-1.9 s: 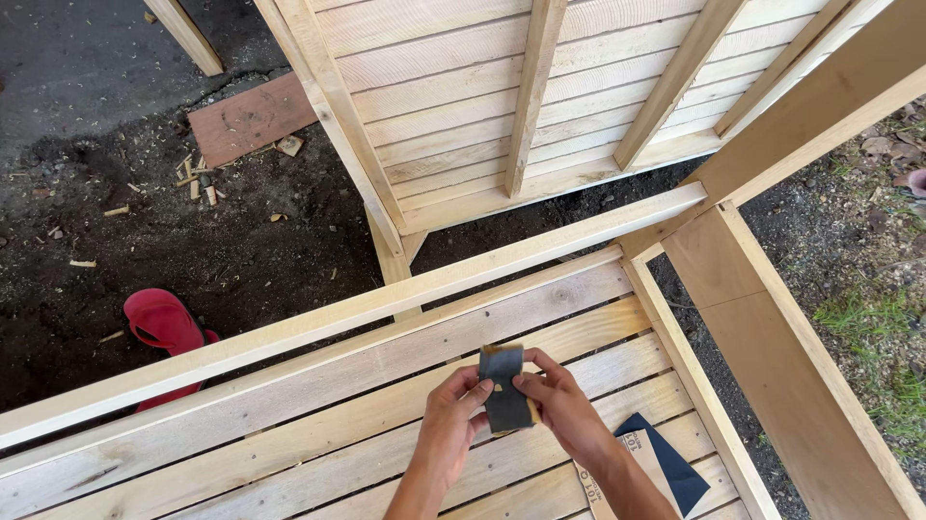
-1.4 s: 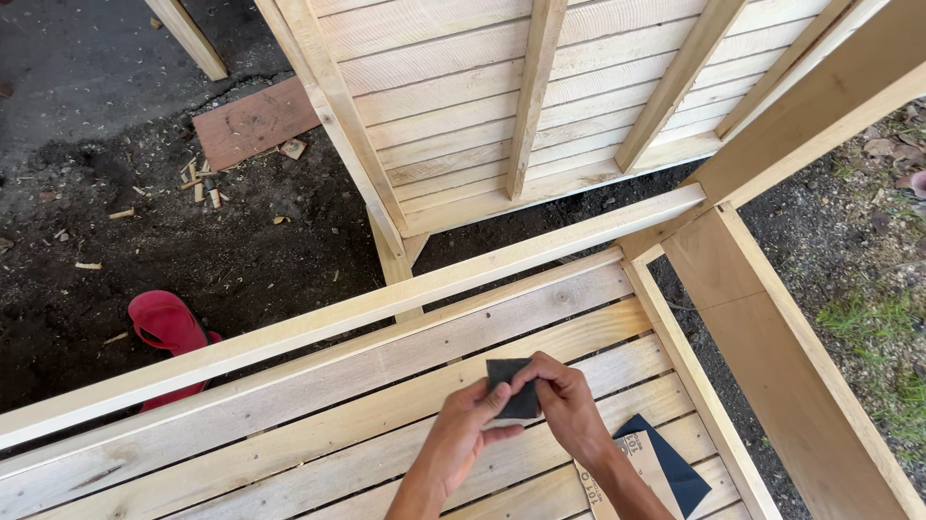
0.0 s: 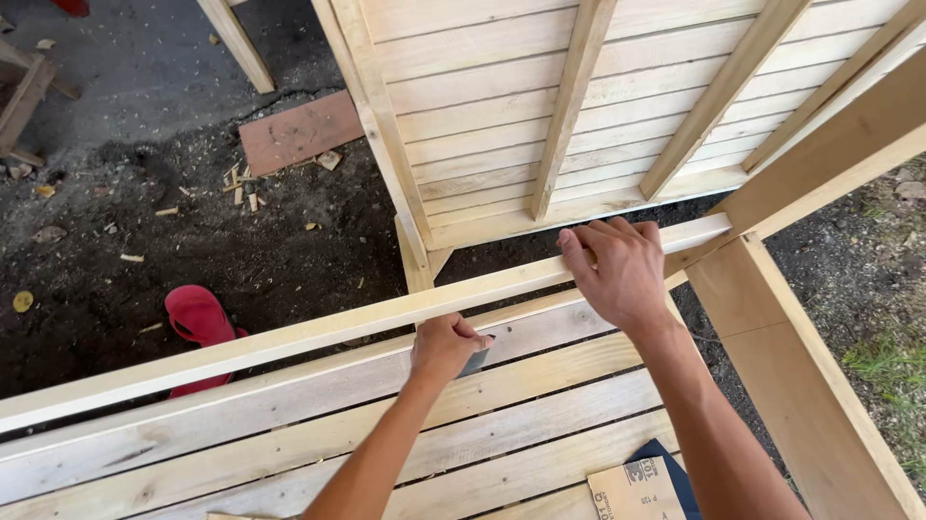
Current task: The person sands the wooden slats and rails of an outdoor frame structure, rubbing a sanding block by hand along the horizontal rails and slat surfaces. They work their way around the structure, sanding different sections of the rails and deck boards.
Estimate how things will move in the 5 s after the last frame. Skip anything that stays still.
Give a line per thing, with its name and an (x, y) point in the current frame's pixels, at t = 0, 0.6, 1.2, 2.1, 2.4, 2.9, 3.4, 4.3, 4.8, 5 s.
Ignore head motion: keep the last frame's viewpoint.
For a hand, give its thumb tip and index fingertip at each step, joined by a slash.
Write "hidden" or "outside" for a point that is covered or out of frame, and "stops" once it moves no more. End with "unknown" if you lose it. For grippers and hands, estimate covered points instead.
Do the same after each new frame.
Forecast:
small folded dark sandpaper: (475, 357) (482, 387) (482, 410) (452, 364) (447, 348) (433, 345) hidden hidden (443, 361) (450, 356)
left hand: (487, 342)/(470, 345) (468, 367)/(453, 365) (523, 437)/(514, 403) (456, 369)/(446, 334) (428, 358)/(432, 317) (445, 352)/(428, 318) (427, 347)/(414, 321) (431, 368)/(440, 328) (440, 377)/(442, 337) (471, 349)/(460, 317)
right hand: (564, 234)/(569, 249) (566, 246)/(570, 259) (560, 244)/(563, 258) (556, 245)/(558, 263) (555, 245)/(563, 269) (509, 302)/(549, 263) (490, 353)/(496, 312) (494, 347)/(496, 321) (499, 334)/(494, 328) (495, 337)/(490, 326)

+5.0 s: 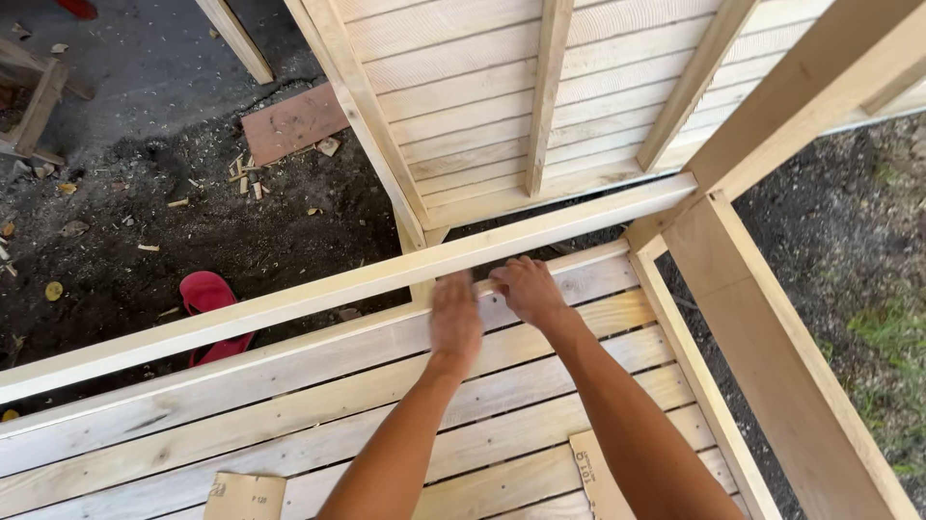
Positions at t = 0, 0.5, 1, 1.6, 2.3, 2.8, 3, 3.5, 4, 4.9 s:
small folded dark sandpaper: (453, 308) (470, 297) (450, 294) (448, 295) (486, 286) hidden hidden hidden hidden hidden
left hand: (473, 301)/(461, 269) (476, 301)/(466, 271) (455, 314)/(454, 278) (450, 312)/(453, 298) (484, 294)/(483, 278) (498, 289)/(487, 275) (508, 274)/(501, 262) (516, 280)/(508, 273) (512, 288)/(508, 282) (489, 297)/(488, 291)
right hand: (498, 289)/(493, 279) (495, 290)/(494, 280) (488, 292)/(489, 281) (486, 301)/(484, 281) (495, 298)/(514, 277) (499, 297)/(517, 283) (507, 286)/(511, 281) (512, 291)/(515, 283) (519, 300)/(533, 279) (509, 308)/(522, 267)

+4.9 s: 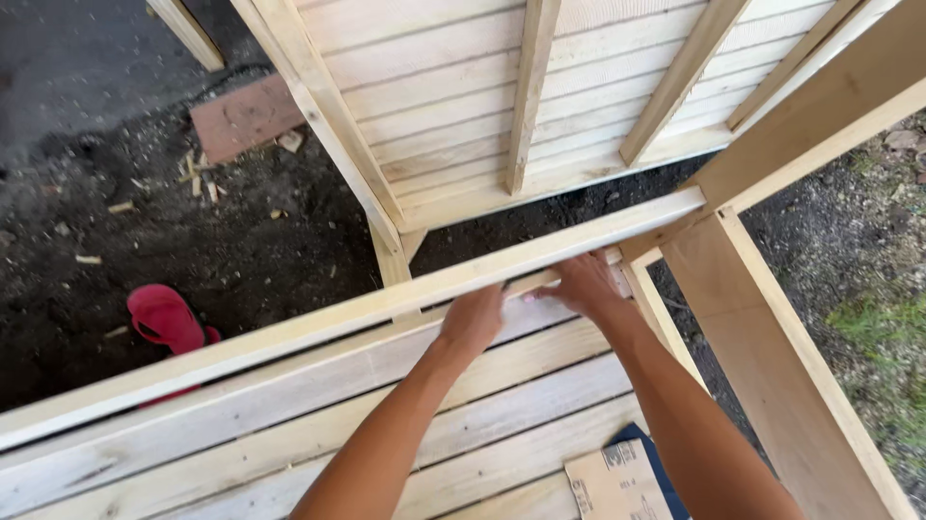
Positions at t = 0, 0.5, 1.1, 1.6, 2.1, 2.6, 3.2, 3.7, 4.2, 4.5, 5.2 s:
left hand: (503, 291)/(501, 284) (487, 300)/(485, 291) (465, 299)/(461, 296) (464, 289)/(462, 285) (489, 288)/(483, 277) (507, 284)/(494, 270) (491, 306)/(493, 294) (509, 306)/(503, 289) (515, 303)/(518, 288) (521, 293)/(522, 278) (527, 299)/(527, 281)
right hand: (526, 302)/(537, 255) (514, 305)/(509, 274) (506, 317)/(486, 288) (503, 301)/(497, 286) (507, 302)/(510, 284) (508, 301)/(511, 274) (525, 296)/(534, 271) (523, 299)/(536, 271) (534, 298)/(535, 274) (536, 299)/(537, 283) (546, 298)/(547, 282)

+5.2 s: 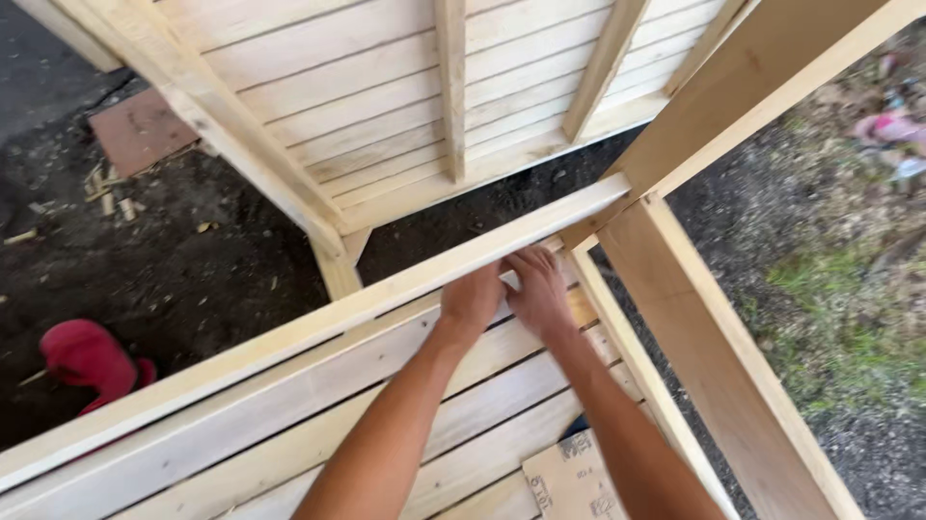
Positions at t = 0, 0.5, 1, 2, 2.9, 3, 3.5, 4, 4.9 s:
left hand: (483, 287)/(482, 268) (493, 286)/(492, 267) (488, 283)/(489, 263) (505, 285)/(503, 277) (530, 268)/(527, 257) (530, 273)/(530, 259) (548, 284)/(535, 263) (543, 277)/(535, 265) (543, 263)/(540, 267)
right hand: (502, 285)/(501, 268) (554, 269)/(578, 264) (557, 280)/(585, 285) (551, 290)/(570, 284) (553, 295)/(571, 287) (552, 297)/(568, 293) (549, 299)/(564, 293) (545, 295)/(575, 287) (551, 299)/(561, 292)

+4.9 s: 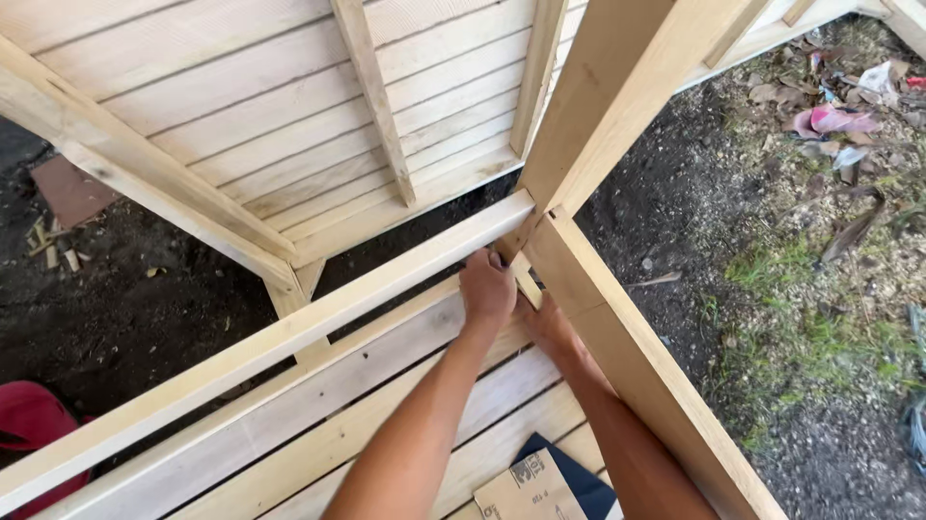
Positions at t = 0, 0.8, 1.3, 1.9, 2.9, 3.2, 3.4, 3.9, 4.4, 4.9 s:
small folded dark sandpaper: (495, 260) hidden hidden hidden (492, 274) (490, 271) (492, 270) (483, 276) (479, 274) (475, 271)
left hand: (499, 249)/(498, 253) (500, 246)/(503, 257) (496, 233)/(487, 218) (490, 268)/(486, 255) (498, 291)/(497, 276) (492, 278)/(491, 258) (485, 270)/(480, 259) (488, 277)/(482, 275) (469, 270)/(466, 262) (473, 272)/(472, 259)
right hand: (511, 286)/(524, 278) (507, 292)/(535, 292) (505, 285)/(538, 253) (505, 293)/(528, 280) (511, 300)/(532, 298) (510, 302)/(531, 294) (509, 301)/(530, 294) (508, 302)/(533, 288) (498, 322)/(491, 278) (494, 304)/(491, 253)

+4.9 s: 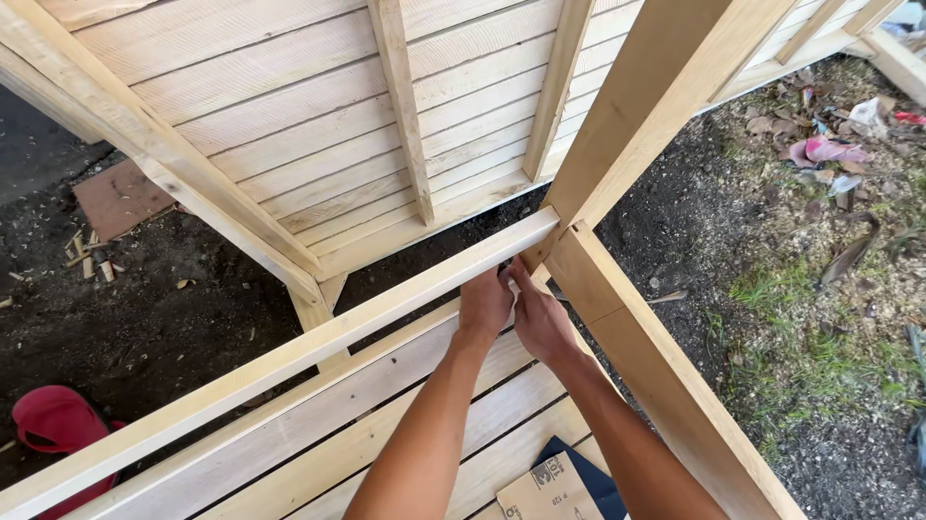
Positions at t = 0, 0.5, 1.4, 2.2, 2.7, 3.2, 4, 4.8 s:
left hand: (502, 273)/(500, 262) (500, 288)/(497, 289) (496, 287)/(496, 276) (504, 272)/(502, 267) (496, 275)/(493, 283) (497, 257)/(494, 257) (495, 264)/(491, 257) (505, 272)/(500, 266)
right hand: (523, 303)/(519, 255) (528, 307)/(518, 268) (534, 310)/(531, 284) (531, 313)/(553, 307) stops

